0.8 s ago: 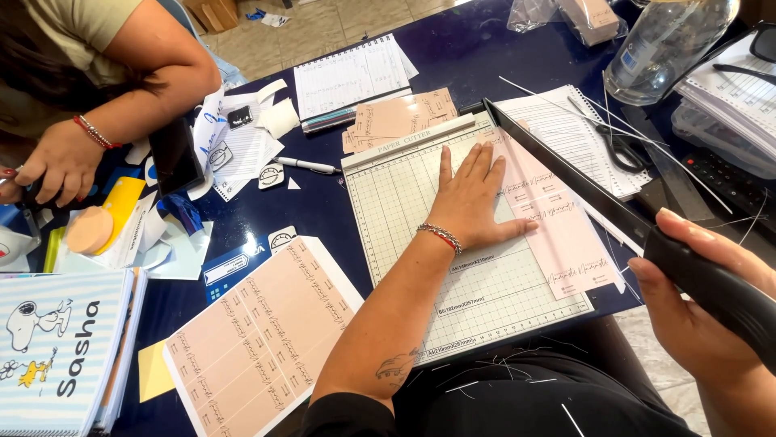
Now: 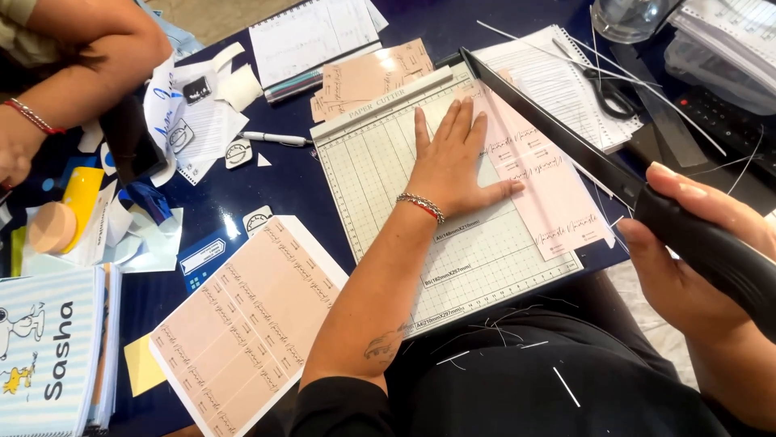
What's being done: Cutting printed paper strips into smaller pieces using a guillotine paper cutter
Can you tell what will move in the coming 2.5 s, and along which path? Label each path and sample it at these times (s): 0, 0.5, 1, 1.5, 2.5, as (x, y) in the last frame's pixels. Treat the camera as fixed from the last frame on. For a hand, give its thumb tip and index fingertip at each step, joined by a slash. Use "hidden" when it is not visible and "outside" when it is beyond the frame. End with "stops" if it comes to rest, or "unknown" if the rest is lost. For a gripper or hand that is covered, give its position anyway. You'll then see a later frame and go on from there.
black paper cutter blade arm: (637, 197) (636, 195) (634, 196) (572, 228) (618, 203)
pink printed paper strip: (540, 180) (537, 179) (537, 179) (527, 180) (514, 157)
left hand: (525, 186)/(482, 113) (525, 185)/(483, 112) (526, 185)/(483, 113) (528, 187)/(485, 113) (533, 201)/(487, 163)
right hand: (626, 225)/(686, 195) (628, 226)/(686, 194) (624, 228)/(683, 196) (577, 290)/(615, 286) (613, 239)/(657, 218)

